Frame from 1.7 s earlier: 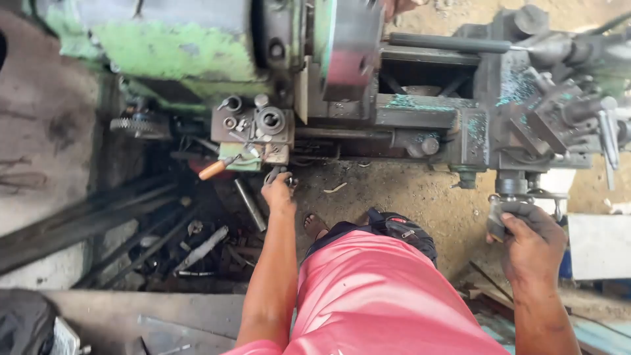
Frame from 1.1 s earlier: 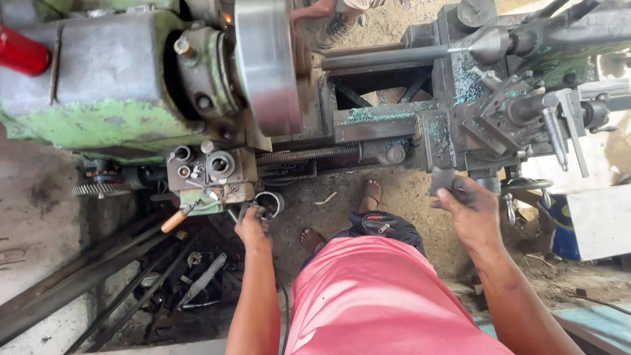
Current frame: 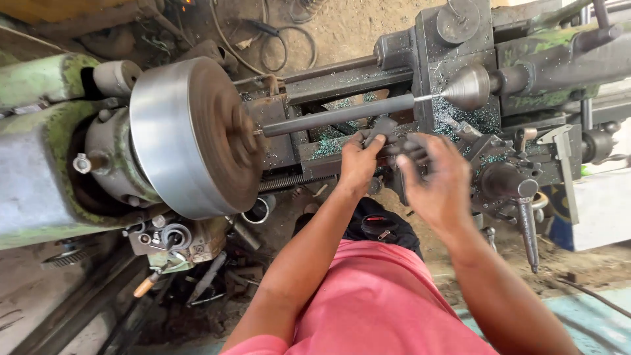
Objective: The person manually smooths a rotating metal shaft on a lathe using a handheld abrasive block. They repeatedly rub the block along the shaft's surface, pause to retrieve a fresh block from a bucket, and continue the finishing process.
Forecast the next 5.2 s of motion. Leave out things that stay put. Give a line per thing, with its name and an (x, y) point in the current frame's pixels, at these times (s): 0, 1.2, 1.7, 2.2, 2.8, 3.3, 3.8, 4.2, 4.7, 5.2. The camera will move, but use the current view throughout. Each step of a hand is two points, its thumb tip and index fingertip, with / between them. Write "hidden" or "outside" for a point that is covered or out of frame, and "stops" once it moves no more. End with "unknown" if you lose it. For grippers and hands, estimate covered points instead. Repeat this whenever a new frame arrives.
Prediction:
small folded grey abrasive piece: (381, 131) (417, 104) (400, 103) (397, 104) (390, 107) (439, 107) (391, 108) (374, 111) (356, 115) (361, 116)
left hand: (383, 137)/(382, 133) (418, 119)/(420, 117) (408, 116)/(403, 119) (406, 115)/(402, 118) (397, 117)/(394, 120) (436, 130)/(435, 121) (396, 120)/(394, 120) (380, 122)/(378, 123) (360, 128)/(360, 127) (364, 126)/(363, 126)
right hand: (400, 159)/(406, 141) (416, 113)/(419, 100) (407, 106)/(401, 97) (403, 103)/(399, 97) (395, 107)/(388, 101) (434, 114)/(439, 88) (392, 109)/(390, 93) (371, 106)/(376, 99) (353, 112)/(355, 104) (362, 113)/(362, 104)

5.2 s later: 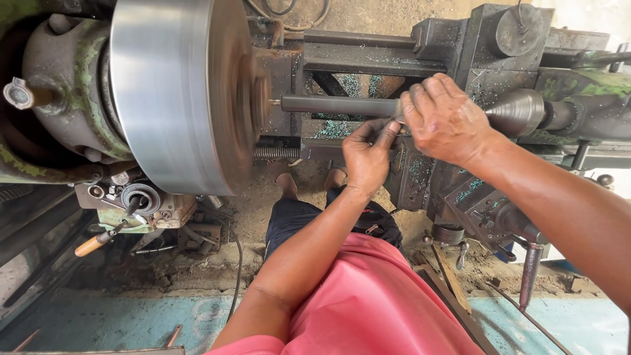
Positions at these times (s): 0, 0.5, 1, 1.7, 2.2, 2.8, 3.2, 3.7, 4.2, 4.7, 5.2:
small folded grey abrasive piece: (400, 112) (434, 115) (395, 113) (338, 107) (307, 112) (285, 113) (287, 113) (312, 113) (342, 112) (368, 116) (393, 117)
left hand: (397, 124)/(395, 123) (428, 126)/(427, 128) (393, 124)/(392, 124) (341, 120)/(340, 118) (308, 119)/(311, 118) (284, 119)/(287, 122) (289, 119)/(291, 123) (311, 118)/(314, 122) (345, 119)/(346, 125) (370, 123)/(370, 126) (392, 127)/(393, 130)
right hand: (407, 112)/(408, 100) (443, 110)/(440, 96) (399, 110)/(402, 100) (337, 107)/(342, 97) (306, 106)/(311, 94) (281, 107)/(285, 95) (283, 108)/(287, 95) (308, 110)/(316, 96) (339, 113)/(348, 100) (364, 114)/(372, 102) (397, 112)/(398, 104)

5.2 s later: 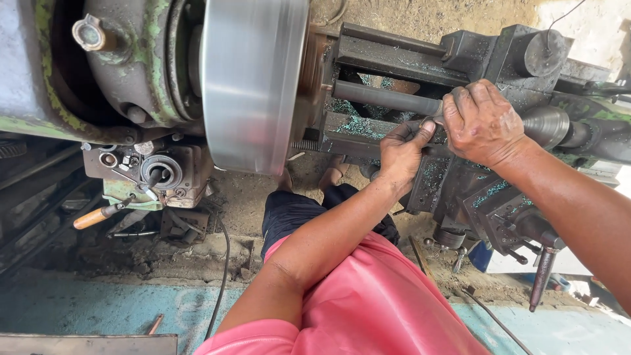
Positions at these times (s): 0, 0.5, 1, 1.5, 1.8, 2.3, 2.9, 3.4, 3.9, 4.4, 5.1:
small folded grey abrasive piece: (440, 113) (461, 118) (474, 120) (487, 126) (501, 177) (447, 155) (453, 133) (456, 166) (456, 168) (456, 156) (452, 162)
left hand: (432, 124)/(431, 127) (451, 127)/(449, 131) (463, 130)/(460, 134) (478, 135)/(476, 137) (481, 178)/(480, 173) (461, 153)/(459, 155) (461, 133)/(454, 126) (459, 139)/(448, 150) (452, 174)/(448, 155) (442, 167)/(433, 143) (451, 167)/(447, 135)
right hand: (452, 107)/(452, 100) (476, 110)/(475, 101) (492, 115)/(490, 104) (493, 127)/(504, 107) (496, 189)/(522, 171) (438, 157)/(436, 158) (448, 144)/(448, 142) (469, 164)/(478, 160) (465, 170)/(473, 172) (443, 184)/(472, 172) (456, 182)/(456, 177)

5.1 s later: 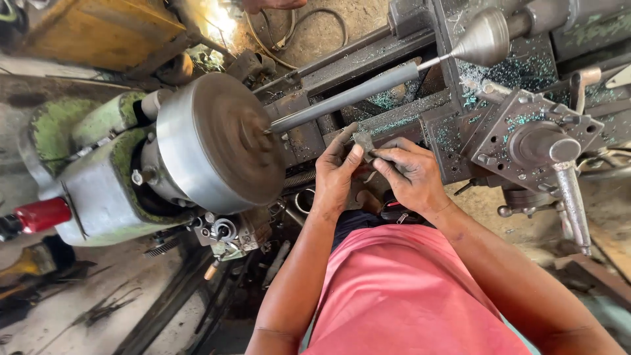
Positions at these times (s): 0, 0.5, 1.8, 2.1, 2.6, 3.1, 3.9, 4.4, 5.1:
small folded grey abrasive piece: (363, 143) (361, 150) (402, 105) (395, 99) (392, 92) (404, 77) (395, 84) (360, 99) hidden
left hand: (363, 148)/(355, 123) (362, 166)/(347, 129) (406, 129)/(385, 105) (384, 111)/(400, 115) (401, 94)/(407, 92) (409, 89)/(413, 90) (339, 196)/(340, 189) (300, 259)/(302, 261) (300, 291)/(302, 288)
right hand: (374, 157)/(370, 154) (377, 151)/(375, 159) (416, 94)/(416, 96) (409, 97)/(402, 104) (390, 108)/(370, 90) (405, 91)/(398, 69) (395, 92)/(395, 74) (364, 105)/(364, 90) (314, 128)/(319, 111)

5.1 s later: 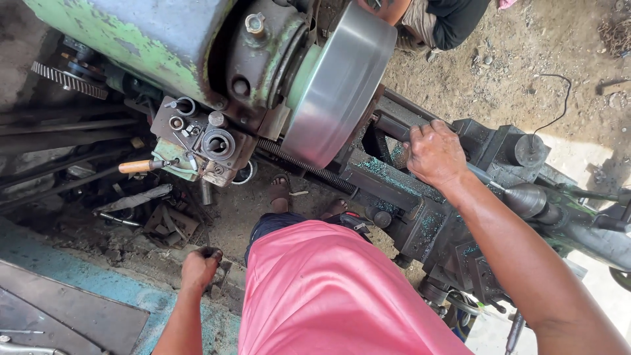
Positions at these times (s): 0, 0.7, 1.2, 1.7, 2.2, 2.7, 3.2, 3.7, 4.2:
left hand: (219, 253)/(218, 250) (203, 267)/(203, 261) (198, 273)/(201, 273) (229, 322)/(233, 319) outside outside/(234, 353) outside/(240, 354) outside/(246, 350) (245, 351)/(247, 345)
right hand: (404, 145)/(417, 138) (380, 132)/(390, 127) (380, 130)/(392, 125) (390, 127)/(402, 142) (392, 140)/(410, 137) (416, 166)/(419, 148) (439, 179)/(445, 159) (460, 190)/(467, 169) (478, 193)/(487, 173)

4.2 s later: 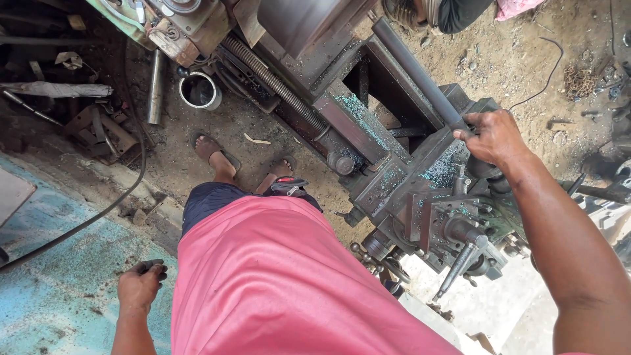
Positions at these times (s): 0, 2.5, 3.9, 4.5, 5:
left hand: (158, 268)/(161, 263) outside (191, 150)/(183, 146) (186, 148)/(175, 140) (191, 154)/(181, 146)
right hand: (452, 135)/(465, 119) (288, 127)/(300, 109) (188, 95)/(194, 92) (188, 93)/(192, 93) (189, 95)/(186, 90)

